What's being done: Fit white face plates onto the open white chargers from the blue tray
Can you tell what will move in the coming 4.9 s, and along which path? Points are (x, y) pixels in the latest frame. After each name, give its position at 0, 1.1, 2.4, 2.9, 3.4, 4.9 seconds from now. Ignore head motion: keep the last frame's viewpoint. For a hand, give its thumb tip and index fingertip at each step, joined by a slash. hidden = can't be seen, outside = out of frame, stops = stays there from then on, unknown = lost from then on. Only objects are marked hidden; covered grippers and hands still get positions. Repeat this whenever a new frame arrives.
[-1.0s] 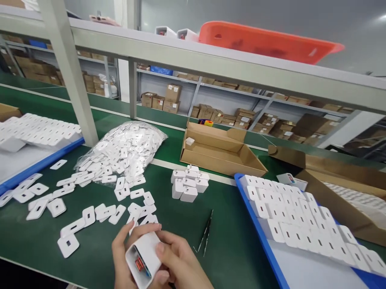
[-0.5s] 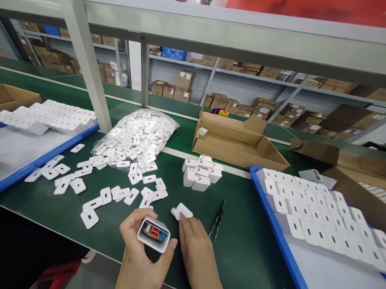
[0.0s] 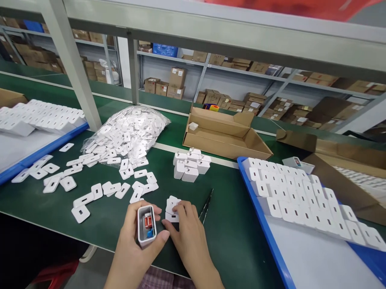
white charger body: (147, 225) (185, 261) (213, 277) (211, 287) (207, 287) (258, 269)
white face plate: (172, 216) (193, 250) (224, 260) (217, 272) (209, 287) (274, 278)
white face plate: (172, 208) (186, 223) stops
white face plate: (174, 201) (174, 209) stops
left hand: (163, 220)/(151, 210) (175, 253)/(194, 241) (230, 288)/(215, 279) outside (205, 273)/(208, 280) (223, 260)/(226, 255)
right hand: (168, 218)/(171, 213) (190, 253)/(179, 259) (229, 267)/(225, 264) unknown

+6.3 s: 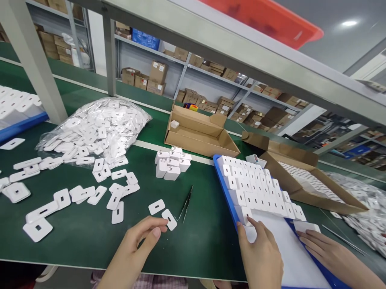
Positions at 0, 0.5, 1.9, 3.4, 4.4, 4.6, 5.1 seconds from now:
white charger body: (172, 173) (171, 176) (179, 256) (189, 274) (191, 275) (196, 268) (207, 261)
white face plate: (169, 219) (169, 219) (184, 248) (200, 261) (196, 272) (196, 265) (209, 273)
left hand: (161, 220)/(169, 224) (148, 213)/(157, 217) (165, 258)/(182, 244) (195, 288)/(193, 267) (192, 268)/(194, 264) (185, 246)/(187, 260) (199, 261)/(200, 249)
right hand: (242, 222)/(246, 220) (174, 180)/(171, 172) (181, 256)/(173, 243) (204, 266)/(196, 265) (192, 288)/(188, 265) (194, 274)/(189, 265) (209, 266)/(195, 240)

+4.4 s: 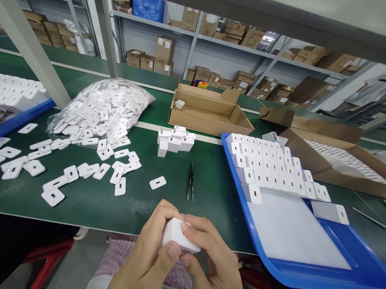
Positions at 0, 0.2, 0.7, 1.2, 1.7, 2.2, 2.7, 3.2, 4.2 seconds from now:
white charger body: (177, 237) (185, 231) (198, 226) (194, 222) (261, 227) (281, 218) (275, 202) (270, 198) (272, 196)
white face plate: (184, 235) (186, 230) (199, 237) (195, 232) (281, 231) (289, 221) (276, 202) (272, 198) (273, 196)
left hand: (181, 232)/(187, 231) (177, 213)/(182, 227) (192, 228)/(195, 218) (188, 220)/(187, 220) (179, 208)/(182, 205) (181, 205)/(186, 207) (180, 206)/(185, 204) (183, 205)/(184, 203) (157, 190)/(157, 182)
right hand: (183, 251)/(179, 230) (189, 240)/(181, 230) (202, 233)/(191, 210) (194, 232)/(195, 217) (268, 231)/(271, 231) (274, 222)/(284, 226) (265, 206)/(273, 209) (264, 206)/(267, 201) (161, 146)/(162, 138)

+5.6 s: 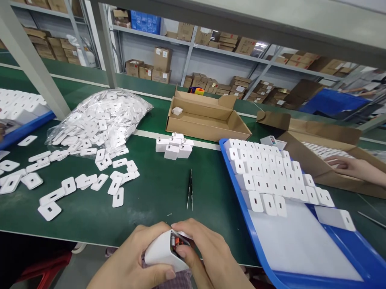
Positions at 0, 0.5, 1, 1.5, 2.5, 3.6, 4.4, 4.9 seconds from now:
white charger body: (166, 251) (176, 258) (179, 257) (170, 254) (182, 258) (180, 237) (160, 206) (166, 213)
white face plate: (185, 234) (199, 232) (192, 239) (180, 242) (185, 264) (181, 242) (162, 207) (166, 214)
black tweezers: (190, 189) (190, 189) (190, 189) (190, 189) (190, 189) (190, 189) (183, 177) (222, 235)
left hand: (177, 267)/(179, 250) (191, 276)/(190, 252) (199, 273)/(196, 257) (191, 263)/(187, 255) (183, 251)/(186, 241) (179, 229)/(182, 217) (159, 199)/(157, 199) (161, 203)/(160, 207)
right hand: (180, 240)/(171, 234) (201, 235)/(184, 229) (198, 243)/(194, 243) (189, 253)/(182, 250) (195, 249)/(179, 241) (184, 230)/(176, 228) (187, 186)/(186, 188) (199, 217)/(206, 217)

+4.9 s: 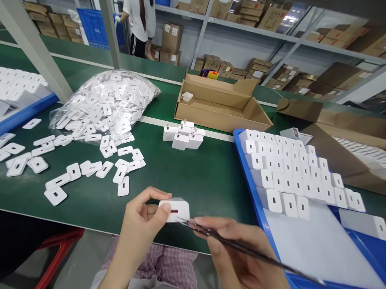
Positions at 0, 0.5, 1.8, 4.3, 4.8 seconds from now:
white charger body: (174, 210) (179, 222) (175, 269) outside outside
white face plate: (174, 211) (180, 223) (169, 256) outside outside
black tweezers: (247, 250) hidden outside hidden hidden
left hand: (169, 199)/(168, 203) (176, 210)/(173, 214) (180, 230)/(186, 227) outside unknown

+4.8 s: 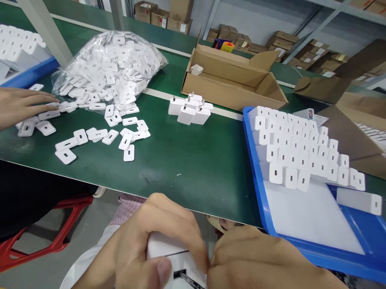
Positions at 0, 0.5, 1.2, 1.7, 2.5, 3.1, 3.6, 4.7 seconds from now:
white charger body: (174, 262) (174, 220) (177, 212) (181, 226) (179, 237) (180, 234) (182, 223) (185, 234)
white face plate: (179, 273) (176, 223) (196, 176) (198, 167) stops
black tweezers: hidden hidden (200, 186) (268, 215) (251, 203) (235, 194) (239, 186) (252, 197)
left hand: (195, 282)/outside (176, 219)/(197, 202) (195, 243)/(204, 201) (217, 275)/(205, 225) outside/(202, 236) (216, 280)/(199, 231) (218, 256)/(202, 222) (225, 265)/(205, 227)

